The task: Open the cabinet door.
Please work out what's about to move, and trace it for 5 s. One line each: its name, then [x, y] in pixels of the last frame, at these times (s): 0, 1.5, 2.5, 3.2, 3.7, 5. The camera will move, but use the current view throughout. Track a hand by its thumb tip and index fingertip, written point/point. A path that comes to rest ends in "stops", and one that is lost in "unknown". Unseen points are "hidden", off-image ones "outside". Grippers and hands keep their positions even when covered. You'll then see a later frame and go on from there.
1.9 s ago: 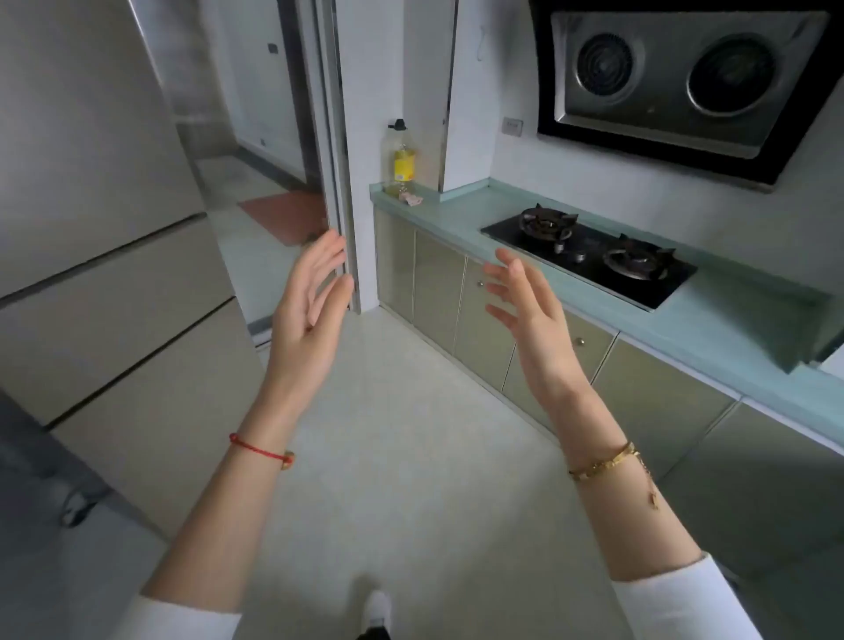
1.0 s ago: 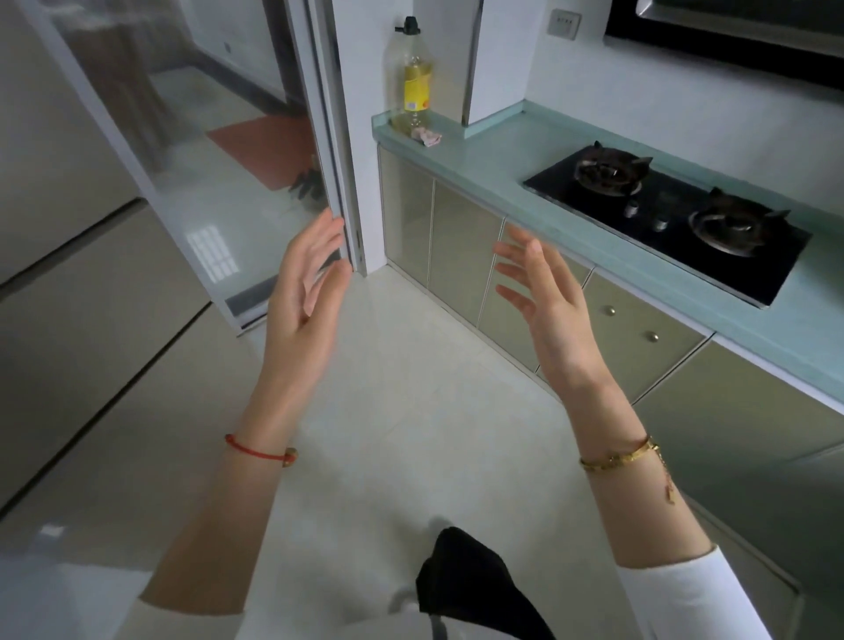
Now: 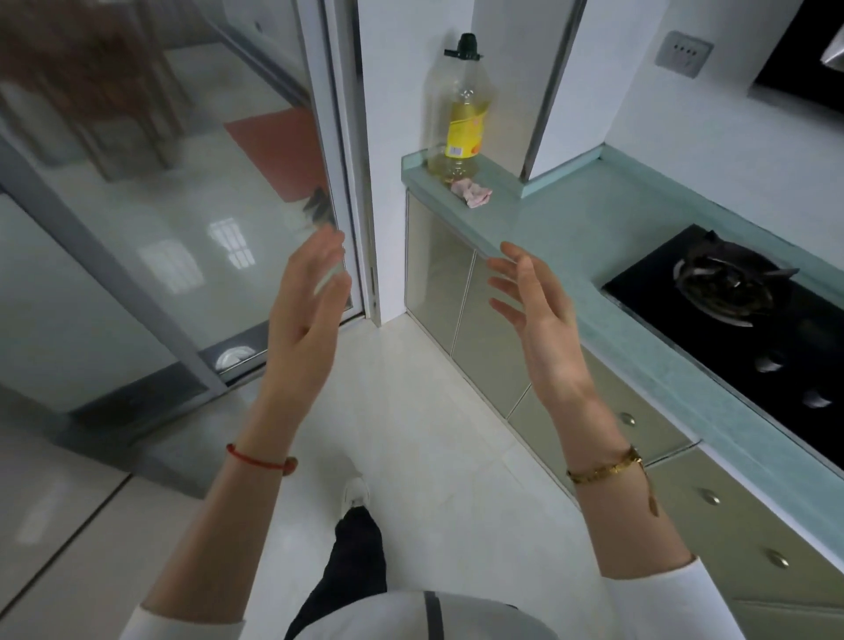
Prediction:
olive-green cabinet door, left-hinged: [438, 271] [438, 271] [438, 271] [435, 269] [417, 281] [354, 263]
left hand: [342, 276]/[339, 231] [401, 119]/[413, 110] [450, 240]/[453, 237] [456, 238]/[461, 239] [425, 256]/[428, 242] [323, 241]/[315, 225]
right hand: [523, 264]/[503, 250] [471, 138]/[475, 141] [468, 248]/[468, 241] [469, 252]/[477, 247] [433, 256]/[434, 259] [321, 227]/[321, 213]

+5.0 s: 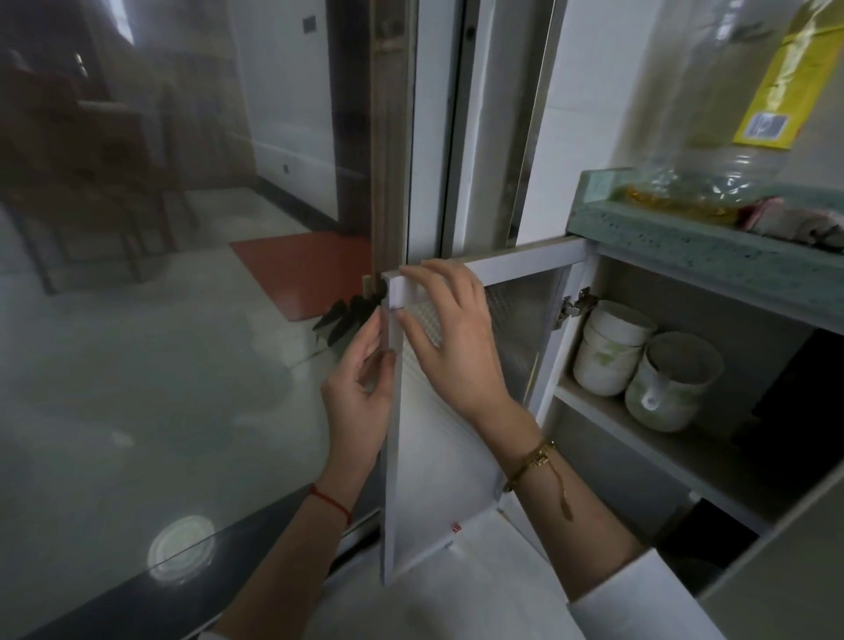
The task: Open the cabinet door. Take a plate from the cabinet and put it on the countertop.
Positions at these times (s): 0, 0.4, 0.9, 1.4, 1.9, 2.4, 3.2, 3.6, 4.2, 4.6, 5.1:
olive-green cabinet door, left-hinged: [459, 420] [443, 486] stops
olive-green cabinet door, right-hinged: [785, 581] [785, 581] [785, 581] outside outside hidden hidden hidden outside stops
white plate with green leaf pattern: hidden hidden [690, 596] [690, 596] [690, 596] [690, 596] [690, 596] [690, 596] [690, 596] [690, 596] [705, 625]
left hand: [394, 357]/[376, 311] [422, 383]/[421, 358] [781, 429]/[777, 396] outside outside unknown
right hand: [403, 309]/[406, 270] [470, 341]/[472, 308] outside/[838, 435] outside outside unknown

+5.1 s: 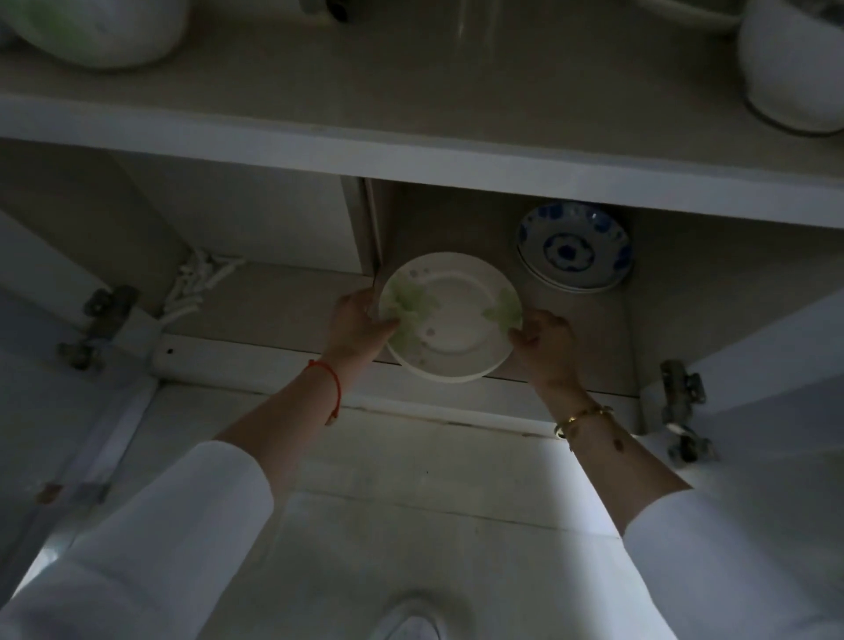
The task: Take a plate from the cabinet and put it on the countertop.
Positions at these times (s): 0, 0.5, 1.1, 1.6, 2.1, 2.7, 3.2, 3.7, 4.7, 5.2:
white plate with green leaf pattern: [450, 317] [450, 316] [439, 360] hidden hidden hidden hidden hidden hidden hidden
left hand: [402, 324]/[392, 306] [378, 327]/[388, 310] [337, 375]/[340, 335] unknown
right hand: [515, 333]/[521, 326] [512, 332]/[515, 321] [524, 384]/[534, 361] unknown

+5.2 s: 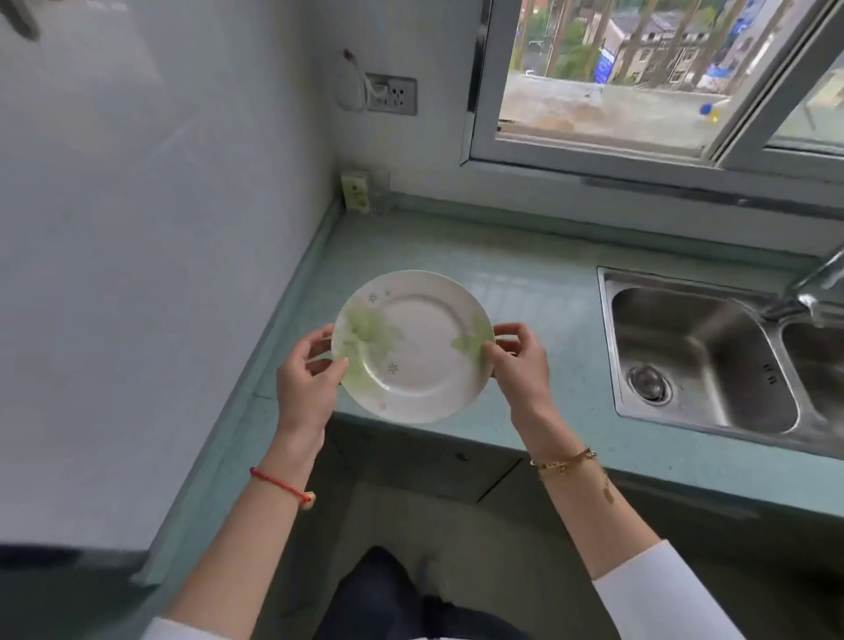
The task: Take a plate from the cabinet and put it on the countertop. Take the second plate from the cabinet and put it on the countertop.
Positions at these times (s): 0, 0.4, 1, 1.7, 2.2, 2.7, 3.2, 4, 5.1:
white plate with green leaf pattern: [413, 346] [412, 259] [409, 245] [410, 247] [411, 246] [411, 246] [411, 246] hidden hidden
left hand: [346, 360]/[338, 330] [364, 266]/[361, 244] [375, 248]/[370, 236] [374, 257]/[373, 237] [370, 248]/[363, 235] [358, 256]/[351, 237] [348, 425]/[329, 404] unknown
right hand: [485, 346]/[488, 332] [465, 260]/[467, 254] [449, 246]/[450, 245] [450, 250]/[451, 248] [453, 239]/[457, 242] [436, 234]/[432, 232] [416, 333]/[400, 331] unknown

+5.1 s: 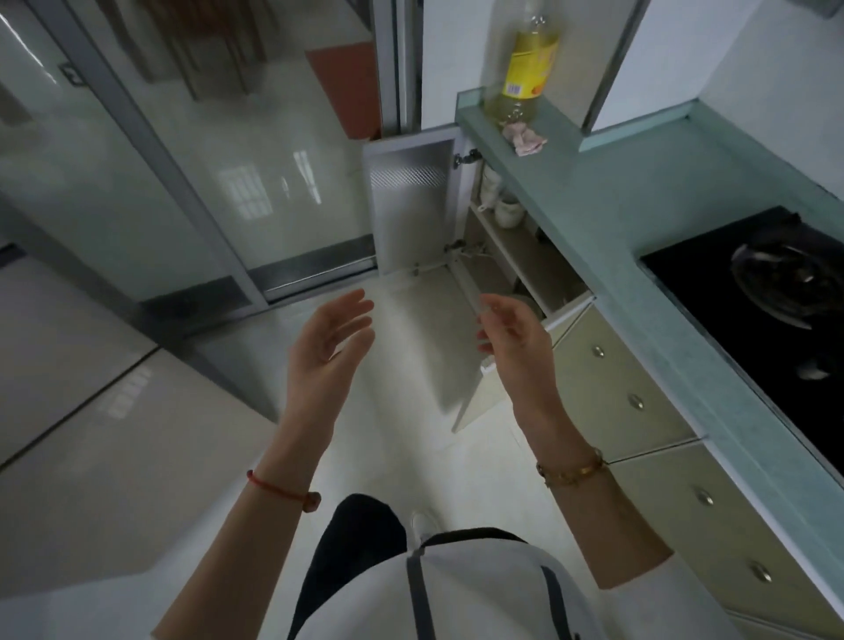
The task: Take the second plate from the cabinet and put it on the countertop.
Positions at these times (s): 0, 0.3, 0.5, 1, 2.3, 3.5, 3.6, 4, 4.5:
white plate with green leaf pattern: hidden hidden [502, 282] [502, 282] [515, 310] [511, 314] [508, 313] [488, 301] [491, 245]
left hand: [369, 334]/[365, 298] [366, 228]/[369, 199] [369, 185]/[374, 150] [431, 148]/[443, 131] [500, 295]/[503, 289] [493, 298]/[500, 293] [489, 297]/[496, 291] [468, 280]/[476, 274] [470, 216]/[483, 206]
right hand: [487, 313]/[484, 300] [459, 236]/[463, 228] [450, 209]/[458, 207] [490, 200]/[496, 198] [518, 326]/[521, 328] [521, 330]/[523, 329] [517, 329]/[521, 329] [499, 319]/[502, 320] [503, 268]/[508, 268]

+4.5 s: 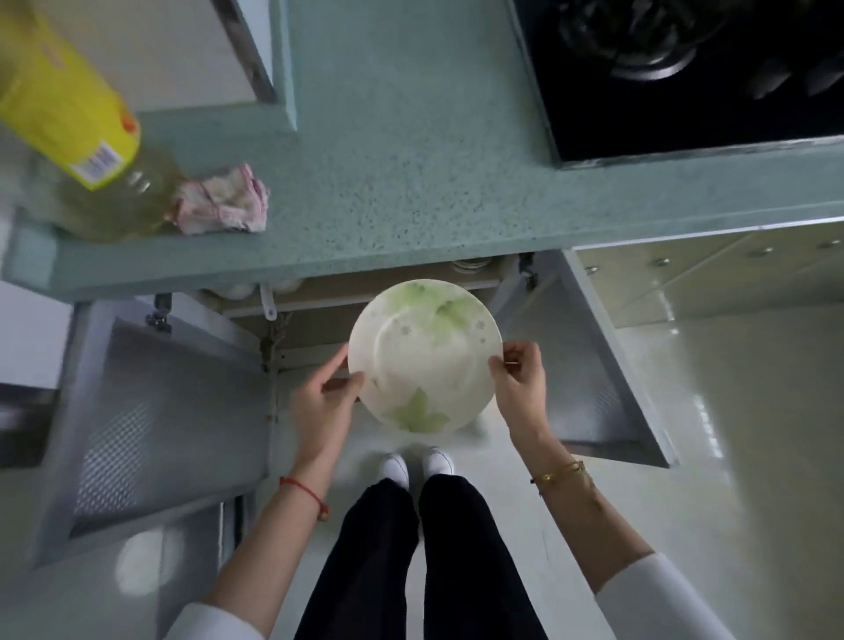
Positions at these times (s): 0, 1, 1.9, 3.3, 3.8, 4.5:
white plate with green leaf pattern: [425, 356] outside outside outside outside outside
left hand: [365, 377]/[351, 344] outside outside outside outside outside
right hand: [495, 360]/[501, 354] outside outside outside outside outside

